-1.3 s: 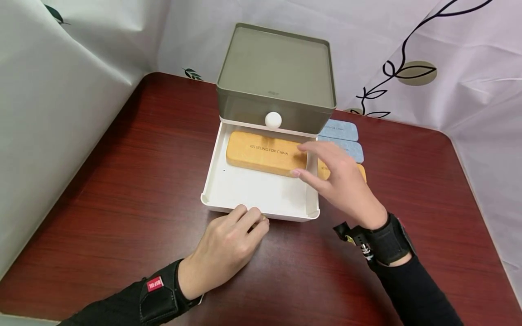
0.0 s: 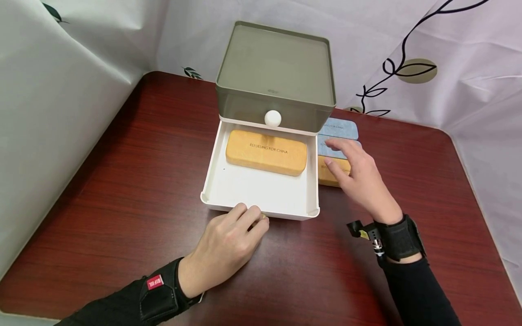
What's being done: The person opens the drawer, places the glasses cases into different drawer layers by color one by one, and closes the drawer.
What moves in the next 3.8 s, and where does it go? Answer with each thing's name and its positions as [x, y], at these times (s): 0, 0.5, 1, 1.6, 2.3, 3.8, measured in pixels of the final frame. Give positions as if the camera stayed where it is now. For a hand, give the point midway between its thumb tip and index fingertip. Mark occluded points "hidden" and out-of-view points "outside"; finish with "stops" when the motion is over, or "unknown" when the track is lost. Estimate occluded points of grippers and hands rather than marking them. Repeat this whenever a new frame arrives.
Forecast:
right hand: [325, 152] [319, 165] [319, 171] [321, 173] stops

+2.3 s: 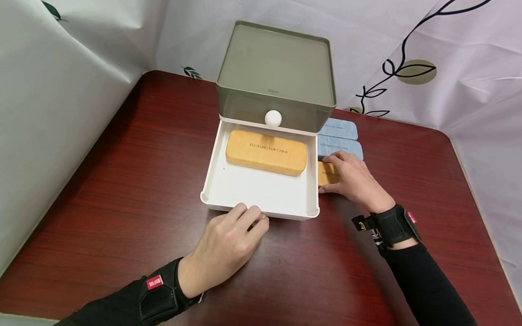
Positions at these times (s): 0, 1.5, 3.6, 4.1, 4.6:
right hand: [321, 176] [321, 176] [328, 172] stops

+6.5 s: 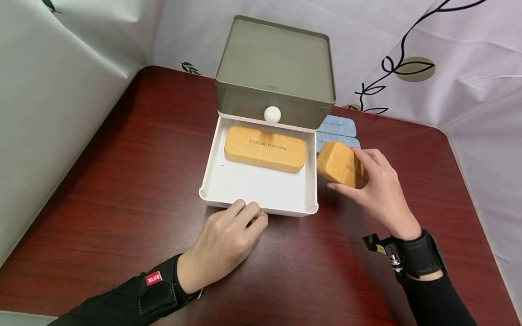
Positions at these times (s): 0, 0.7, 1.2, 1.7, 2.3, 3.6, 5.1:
yellow glasses case: [343, 166] [345, 165] [344, 162] [346, 159] [341, 155] [349, 145] [306, 157]
right hand: [340, 168] [343, 169] [342, 165] [341, 163] [338, 160] [335, 154] [298, 161]

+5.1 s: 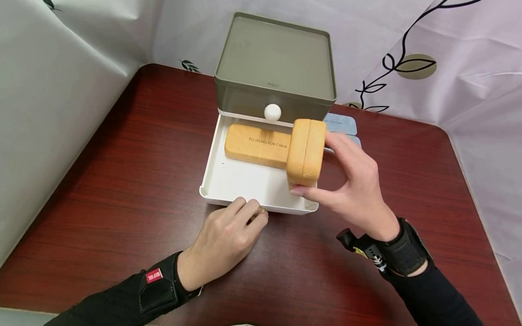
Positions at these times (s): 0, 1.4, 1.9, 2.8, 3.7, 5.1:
yellow glasses case: [306, 155] [280, 168] [270, 170] [263, 173] [259, 176] [259, 179]
right hand: [299, 159] [272, 177] [260, 178] [252, 177] [246, 179] [240, 176]

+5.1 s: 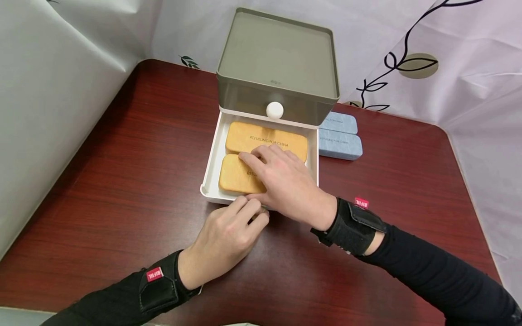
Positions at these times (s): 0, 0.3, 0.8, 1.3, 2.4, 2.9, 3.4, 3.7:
right hand: [241, 175] [241, 176] [240, 180] [241, 179] [263, 168] [289, 157] [314, 149] unknown

